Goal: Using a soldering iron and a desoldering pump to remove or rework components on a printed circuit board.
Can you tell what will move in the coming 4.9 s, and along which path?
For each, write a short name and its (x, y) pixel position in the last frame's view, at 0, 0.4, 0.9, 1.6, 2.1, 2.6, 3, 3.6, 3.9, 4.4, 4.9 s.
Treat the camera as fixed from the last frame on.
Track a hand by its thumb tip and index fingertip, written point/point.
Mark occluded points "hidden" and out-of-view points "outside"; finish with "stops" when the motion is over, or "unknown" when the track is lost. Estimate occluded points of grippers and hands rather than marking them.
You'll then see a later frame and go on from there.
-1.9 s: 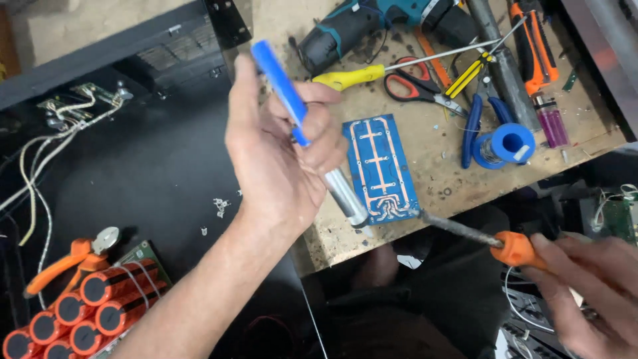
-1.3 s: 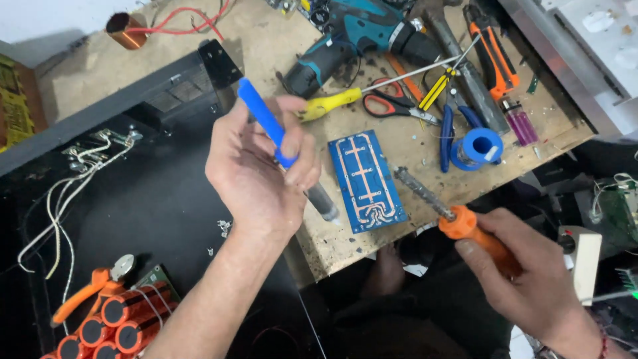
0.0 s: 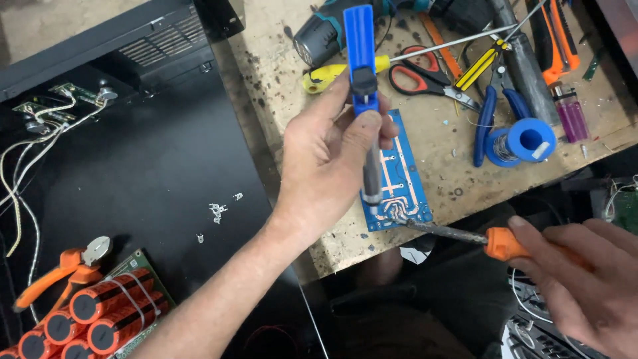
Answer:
blue and silver desoldering pump: (365, 105) (380, 115) (391, 120) (400, 125) (400, 126) (401, 133) (340, 112) (353, 125) (410, 103) (436, 117) (419, 144)
orange-handled soldering iron: (502, 243) (512, 243) (509, 240) (507, 240) (507, 240) (510, 240) (562, 221) (512, 248) (507, 246) (503, 248) (501, 249)
left hand: (375, 114)/(378, 78) (395, 126)/(398, 93) (405, 139)/(407, 110) (414, 145)/(414, 103) (415, 146)/(415, 105) (414, 147)/(419, 110) (328, 98)/(379, 83) (342, 100)/(354, 37) (429, 109)/(436, 77) (449, 151)/(454, 114) (435, 173)/(438, 143)
right hand: (523, 279)/(514, 225) (536, 272)/(526, 220) (532, 275)/(522, 223) (550, 271)/(525, 231) (547, 272)/(525, 230) (550, 273)/(530, 225) (583, 261)/(598, 207) (532, 287)/(531, 231) (532, 278)/(527, 230) (535, 285)/(525, 240) (530, 289)/(522, 238)

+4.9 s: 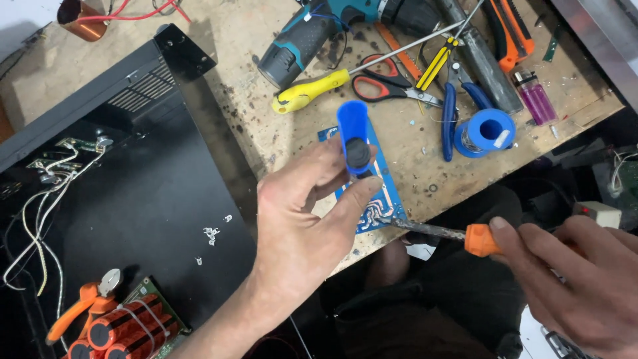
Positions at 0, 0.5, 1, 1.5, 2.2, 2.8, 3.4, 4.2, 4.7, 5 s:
blue and silver desoldering pump: (358, 157) (366, 162) (368, 162) (366, 158) (365, 157) (379, 152) (266, 146) (246, 142) (309, 190) (285, 166)
orange-handled soldering iron: (480, 239) (483, 245) (482, 243) (482, 244) (482, 237) (481, 234) (527, 207) (454, 181) (480, 254) (486, 235)
left hand: (378, 180)/(374, 153) (380, 183)/(376, 158) (384, 186)/(385, 161) (385, 186)/(385, 163) (385, 183)/(385, 165) (391, 178)/(393, 165) (233, 129)/(296, 139) (200, 99)/(237, 81) (258, 146)/(298, 138) (237, 117)/(274, 124)
right hand: (514, 277)/(495, 227) (512, 276)/(496, 233) (529, 269)/(500, 232) (531, 274)/(495, 224) (539, 260)/(496, 219) (537, 256)/(499, 217) (549, 241)/(548, 186) (464, 195)/(464, 169) (421, 286)/(413, 283) (424, 272)/(425, 270)

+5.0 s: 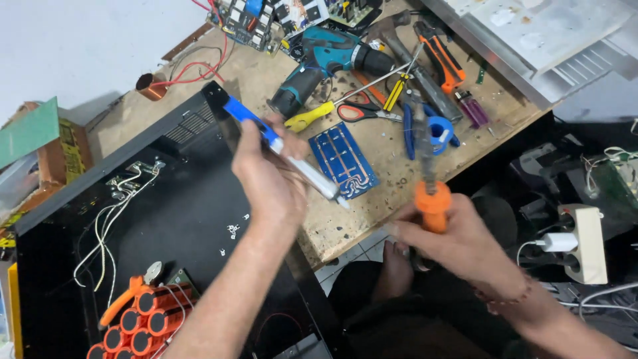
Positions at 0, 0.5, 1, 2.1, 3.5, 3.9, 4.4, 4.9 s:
blue and silver desoldering pump: (284, 152) (313, 118) (330, 113) (317, 125) (318, 124) (318, 125) (307, 145) (307, 168)
orange-handled soldering iron: (432, 196) (464, 206) (464, 201) (461, 200) (457, 201) (458, 204) (450, 199) (447, 199)
left hand: (253, 121)/(276, 123) (328, 129)/(329, 116) (338, 130)/(329, 96) (328, 141)/(326, 123) (328, 141)/(326, 125) (328, 141)/(327, 124) (323, 157)/(315, 140) (329, 170)/(313, 160)
right hand: (391, 230)/(392, 230) (481, 223)/(475, 192) (485, 222)/(470, 181) (493, 228)/(464, 179) (477, 218)/(467, 183) (478, 225)/(465, 187) (479, 223)/(461, 195) (473, 225)/(454, 178)

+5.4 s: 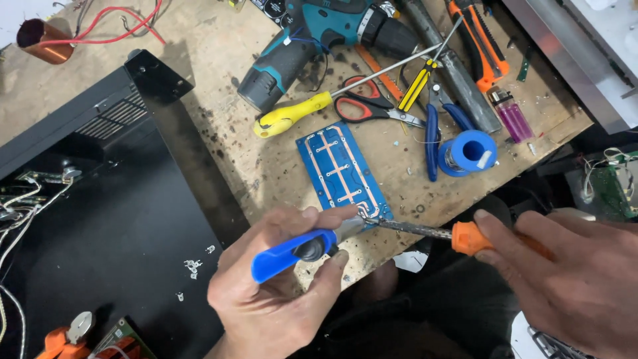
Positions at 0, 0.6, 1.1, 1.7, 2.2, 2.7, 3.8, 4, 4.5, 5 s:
blue and silver desoldering pump: (311, 247) (307, 245) (305, 228) (188, 230) (273, 145) (312, 142) (307, 196) (305, 194) (311, 186) (312, 172)
orange-handled soldering iron: (468, 237) (466, 239) (485, 219) (473, 228) (469, 240) (470, 235) (473, 237) (472, 239) (471, 248) (471, 246)
left hand: (348, 249)/(317, 226) (346, 251)/(311, 218) (338, 238)/(313, 207) (79, 212)/(249, 191) (267, 139)/(285, 102) (338, 168)/(340, 152) (336, 213)/(314, 181) (337, 213)/(317, 184) (340, 206)/(324, 179) (336, 193)/(325, 167)
right hand: (488, 265)/(481, 217) (488, 271)/(478, 216) (508, 239)/(505, 199) (496, 253)/(492, 204) (493, 266)/(482, 214) (496, 263)/(484, 224) (503, 269)/(485, 219) (500, 268)/(483, 222) (499, 276)/(487, 237) (520, 275)/(484, 245)

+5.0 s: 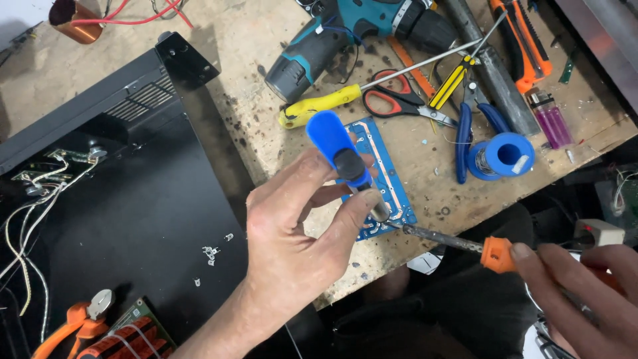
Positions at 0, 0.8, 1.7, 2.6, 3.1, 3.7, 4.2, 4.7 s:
blue and silver desoldering pump: (350, 168) (366, 154) (222, 174) (320, 135) (348, 144) (364, 166) (373, 163) (376, 161)
orange-handled soldering iron: (496, 253) (496, 252) (512, 240) (494, 250) (492, 255) stops
left hand: (374, 191)/(365, 163) (382, 169)/(385, 148) (191, 158)/(248, 122) (339, 160)/(317, 96) (368, 179)/(344, 121) (386, 202)/(359, 147) (394, 198)/(378, 151) (395, 196)/(382, 150)
right hand: (548, 287)/(513, 253) (545, 304)/(514, 250) (532, 276)/(538, 226) (519, 282)/(510, 236) (516, 281)/(511, 244) (517, 283)/(510, 248) (518, 283)/(514, 250) (524, 283)/(513, 250)

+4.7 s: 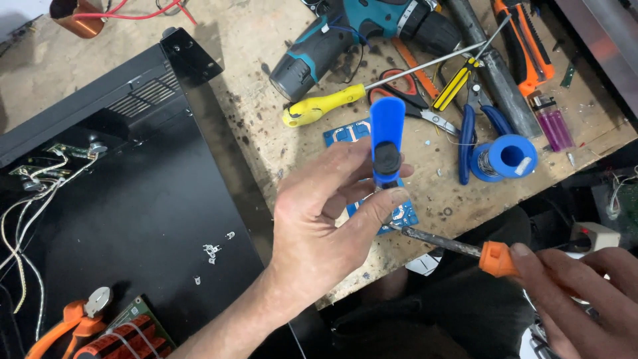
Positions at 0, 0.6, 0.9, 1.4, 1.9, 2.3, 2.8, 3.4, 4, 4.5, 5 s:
blue and silver desoldering pump: (387, 161) (358, 151) (211, 177) (231, 163) (320, 127) (371, 153) (377, 173) (377, 170) (377, 168) stops
orange-handled soldering iron: (495, 258) (550, 245) (519, 252) (493, 259) (490, 259) (489, 258) (494, 254) (492, 253) (493, 257) stops
left hand: (405, 196)/(393, 150) (375, 183)/(372, 147) (109, 187)/(270, 176) (223, 154)/(245, 106) (348, 155)/(328, 95) (386, 183)/(376, 136) (398, 208)/(383, 159) (397, 205)/(387, 158) (396, 201)/(392, 167) stops
right hand: (525, 285)/(516, 252) (578, 297)/(579, 237) (547, 291)/(547, 244) (512, 291)/(511, 246) (514, 301)/(504, 250) (520, 295)/(504, 249) (529, 288)/(509, 250) (542, 281)/(508, 249) (543, 288)/(512, 253) (545, 287)/(513, 257) (548, 293)/(513, 257)

